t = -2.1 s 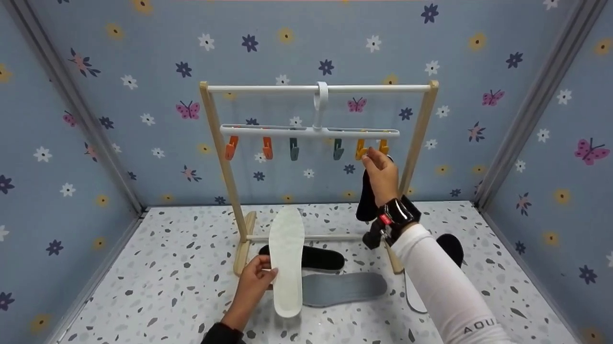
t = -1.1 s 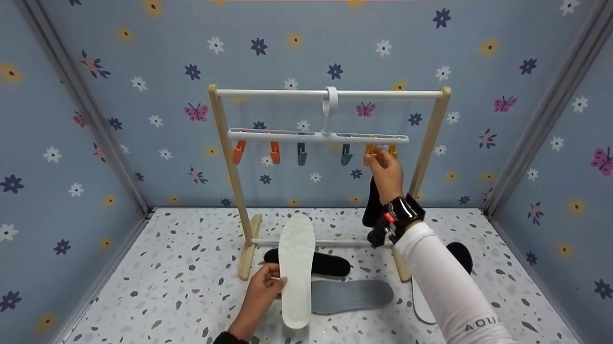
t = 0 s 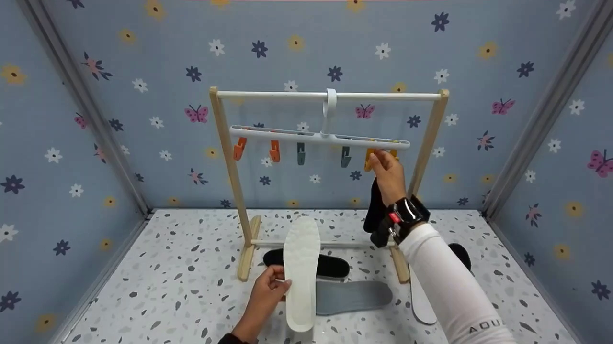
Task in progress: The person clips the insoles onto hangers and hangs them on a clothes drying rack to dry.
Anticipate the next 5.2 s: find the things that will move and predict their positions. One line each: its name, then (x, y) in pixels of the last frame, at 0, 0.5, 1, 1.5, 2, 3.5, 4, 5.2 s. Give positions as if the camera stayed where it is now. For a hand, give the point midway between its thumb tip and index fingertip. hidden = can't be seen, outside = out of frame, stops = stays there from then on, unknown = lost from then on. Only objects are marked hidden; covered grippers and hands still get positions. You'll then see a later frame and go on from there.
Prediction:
off-white insole: (302, 273) (311, 267) (325, 255) (334, 249) (342, 240) (352, 226) (352, 225) (355, 218)
left hand: (285, 270) (294, 264) (308, 252) (316, 246) (323, 237) (333, 225) (333, 224) (336, 218)

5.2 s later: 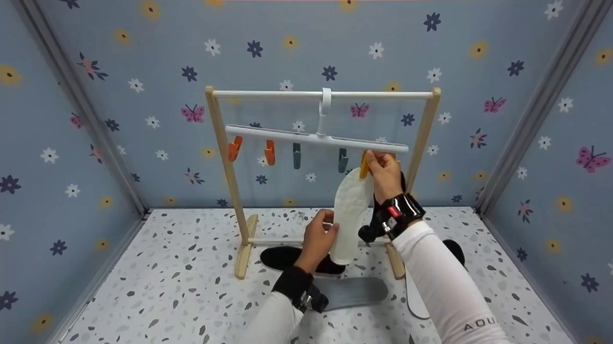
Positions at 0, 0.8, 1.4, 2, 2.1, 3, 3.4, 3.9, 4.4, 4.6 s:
off-white insole: (350, 215) (350, 212) (350, 206) (348, 205) (348, 205) (356, 199) stops
left hand: (332, 215) (329, 220) (326, 226) (320, 235) (320, 236) (317, 242) (312, 247) (304, 252) (292, 254) (291, 257)
right hand: (361, 149) (359, 151) (359, 151) (355, 152) (355, 153) (359, 165) (366, 176) (370, 187) (372, 202) (372, 210)

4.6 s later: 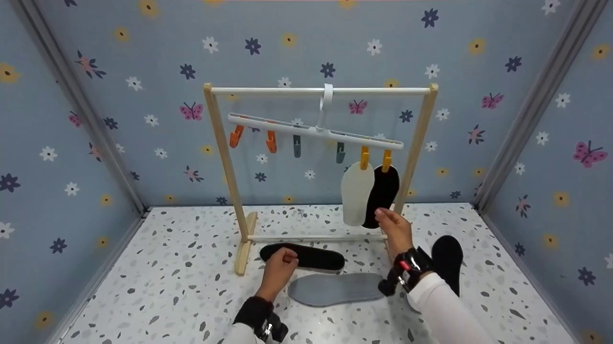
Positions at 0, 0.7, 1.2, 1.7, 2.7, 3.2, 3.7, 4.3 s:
gray insole: (337, 289) (337, 289) (337, 289) (337, 289) (340, 289) (339, 287) (339, 279) (334, 266)
left hand: (291, 253) (291, 261) (293, 271) (289, 284) (289, 283) (289, 284) (297, 266) (305, 243)
right hand: (370, 206) (363, 222) (363, 225) (360, 227) (360, 230) (359, 231) (360, 229) (346, 234)

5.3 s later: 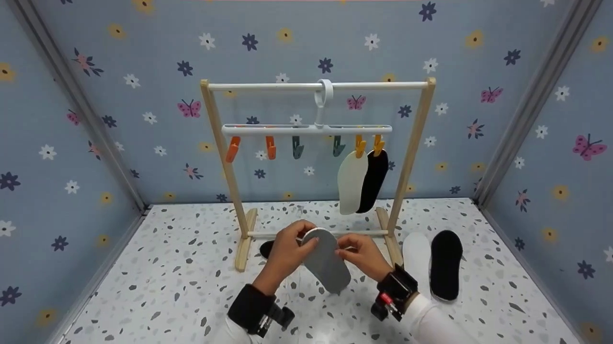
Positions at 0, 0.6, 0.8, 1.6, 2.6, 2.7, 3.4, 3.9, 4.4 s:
gray insole: (326, 260) (332, 241) (330, 237) (321, 236) (323, 233) stops
left hand: (312, 231) (305, 239) (308, 248) (303, 249) (305, 245) stops
right hand: (327, 245) (337, 228) (335, 226) (341, 174) (339, 143) (339, 142) (334, 139) stops

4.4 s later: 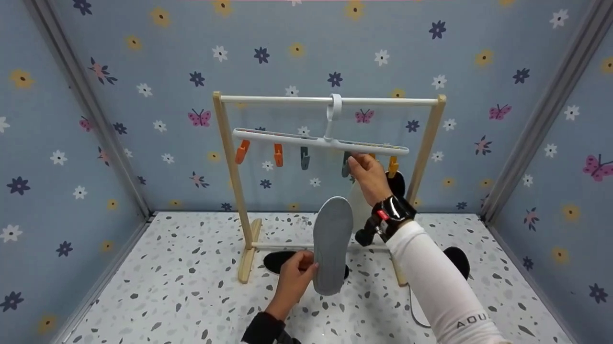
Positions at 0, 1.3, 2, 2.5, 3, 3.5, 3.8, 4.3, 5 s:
gray insole: (331, 246) (330, 232) (330, 225) (334, 220) (334, 219) (332, 209) (334, 211) (340, 204) (340, 204)
left hand: (312, 256) (309, 240) (310, 233) (313, 229) (314, 229) (306, 238) (304, 245) (299, 253) (297, 262)
right hand: (342, 153) (344, 151) (345, 150) (344, 151) (342, 152) (342, 152) (343, 153) (343, 162) (350, 179)

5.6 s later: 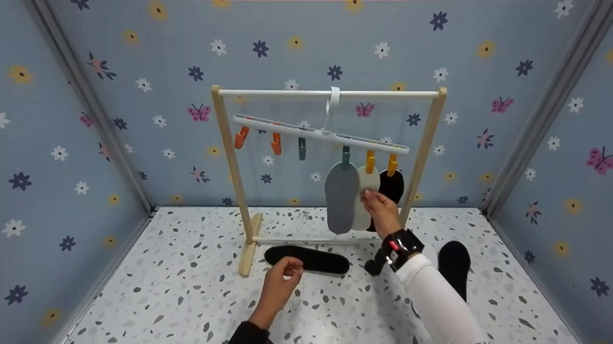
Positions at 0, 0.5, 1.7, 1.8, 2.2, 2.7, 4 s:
black insole: (454, 269) (454, 269) (454, 269) (454, 269) (444, 291) (449, 281) (454, 265)
left hand: (296, 262) (294, 268) (293, 278) (293, 280) (297, 284) (298, 286) (276, 286)
right hand: (358, 188) (374, 211) (437, 241) (441, 244) (452, 268) (453, 276) (461, 260)

